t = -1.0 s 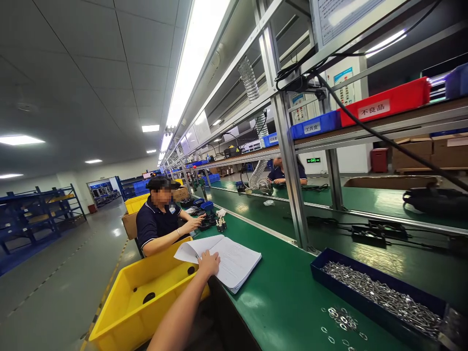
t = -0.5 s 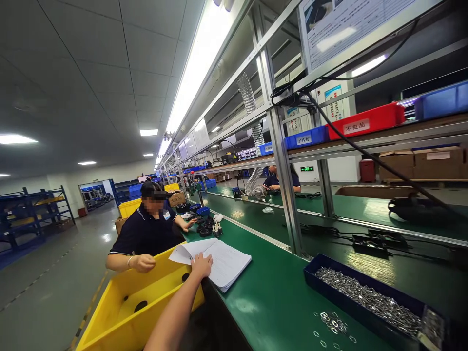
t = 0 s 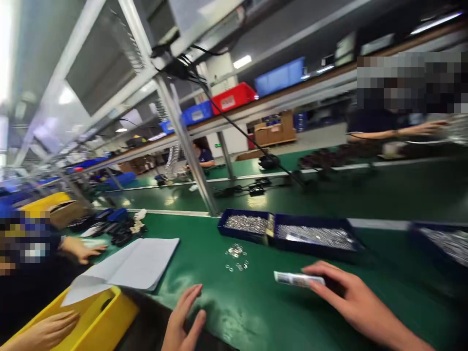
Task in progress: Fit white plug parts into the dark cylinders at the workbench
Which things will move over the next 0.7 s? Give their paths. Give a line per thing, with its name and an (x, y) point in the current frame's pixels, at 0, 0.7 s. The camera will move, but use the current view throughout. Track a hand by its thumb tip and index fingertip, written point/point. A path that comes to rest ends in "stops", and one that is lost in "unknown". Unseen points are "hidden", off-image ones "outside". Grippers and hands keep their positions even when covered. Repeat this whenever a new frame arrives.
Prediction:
white tube with label: (298, 280) (298, 299)
left hand: (203, 312)/(203, 289) (279, 307)/(272, 291)
right hand: (310, 283)/(307, 278) (311, 296)/(303, 296)

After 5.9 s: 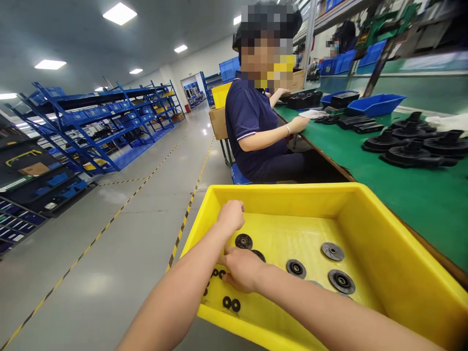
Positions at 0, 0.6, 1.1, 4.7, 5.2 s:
handful of small black rings: (218, 274) (221, 272) (223, 271) hidden outside
left hand: (240, 215)/(245, 212) (252, 216)/(257, 216) (248, 212)/(254, 213) (240, 210)/(247, 209) (237, 220)/(236, 216)
right hand: (220, 275)/(222, 264) (210, 271)/(203, 262) (225, 275)/(222, 270) (225, 255)/(219, 253) (435, 227)/(420, 220)

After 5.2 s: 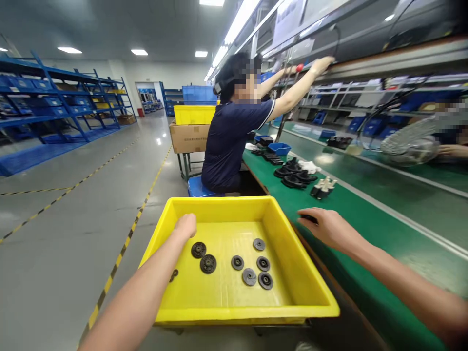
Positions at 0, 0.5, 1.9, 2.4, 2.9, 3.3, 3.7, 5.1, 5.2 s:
bunch of dark cylinders with white shafts: (322, 189) (322, 189) (340, 195) (351, 197) outside outside outside hidden hidden
handful of small black rings: (309, 218) hidden (385, 263) (384, 265) hidden hidden hidden hidden hidden
right hand: (298, 221)/(294, 218) (363, 248)/(357, 248) (394, 283)/(383, 269) (390, 296)/(380, 284) (433, 338)/(412, 321) outside outside unknown

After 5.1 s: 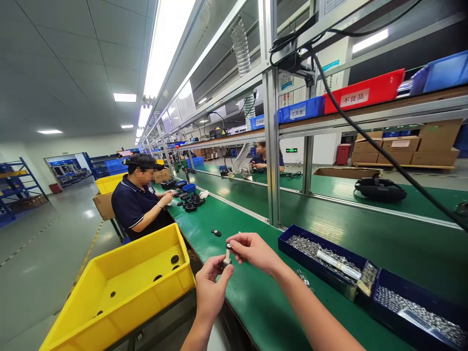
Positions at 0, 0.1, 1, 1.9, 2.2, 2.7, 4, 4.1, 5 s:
dark cylinder with white shaft: (227, 262) (224, 262) (214, 293) (260, 318) (269, 301) (263, 305) (220, 272) (220, 270) (202, 269)
small black ring: (229, 246) (226, 245) (217, 253) (212, 261) (211, 260) (212, 266) (218, 262) (219, 259) (207, 261)
left hand: (231, 266)/(226, 257) (229, 266)/(225, 257) (215, 270)/(219, 270) (209, 277)/(213, 275) (215, 277)/(210, 270) (216, 278)/(211, 270) (222, 276)/(221, 269) (220, 274)/(222, 269) (211, 273)/(210, 266)
right hand: (229, 241)/(226, 245) (226, 246)/(224, 247) (225, 257)/(218, 259) (217, 265)/(214, 270) (219, 270)/(218, 270) (214, 261)/(217, 274) (217, 257)/(214, 264) (219, 253)/(216, 264) (211, 287)/(202, 258)

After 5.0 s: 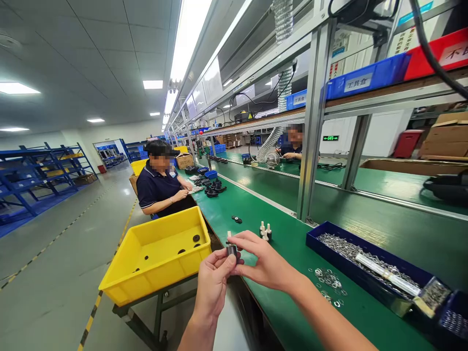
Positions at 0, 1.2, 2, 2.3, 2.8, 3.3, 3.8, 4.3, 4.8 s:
dark cylinder with white shaft: (231, 251) (232, 254) (224, 218) (295, 196) stops
left hand: (235, 255)/(233, 249) (228, 263)/(225, 244) (226, 220)/(221, 214) (227, 211)/(226, 207) (246, 220)/(246, 215) (243, 221)/(243, 220) (251, 235)/(251, 232) (256, 242)/(255, 241) (265, 236)/(260, 225)
right hand: (233, 268)/(226, 240) (229, 278)/(226, 245) (241, 263)/(240, 257) (243, 262)/(241, 258) (242, 262)/(241, 259) (241, 262)/(240, 259) (253, 244)/(251, 230) (260, 242)/(254, 239) (275, 227)/(274, 228)

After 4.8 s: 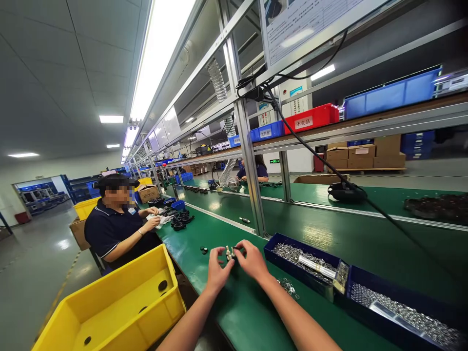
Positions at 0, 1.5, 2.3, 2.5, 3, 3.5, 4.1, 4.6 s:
dark cylinder with white shaft: (224, 259) (223, 269) (211, 281) (210, 277) (207, 282) (213, 282) stops
small black ring: hidden (225, 243) (214, 258) (216, 254) (213, 258) (212, 267) stops
left hand: (231, 261)/(225, 250) (220, 266)/(226, 269) (213, 278)/(215, 284) (215, 279)/(214, 277) (213, 285)/(211, 280) (209, 279)/(219, 282) (207, 279)/(215, 281) (204, 281)/(217, 282)
right hand: (237, 249)/(237, 250) (224, 247)/(226, 247) (219, 261)/(211, 260) (219, 257)/(214, 259) (213, 260)/(209, 261) (214, 262)/(209, 272) (213, 266)/(210, 264) (214, 268)/(207, 266)

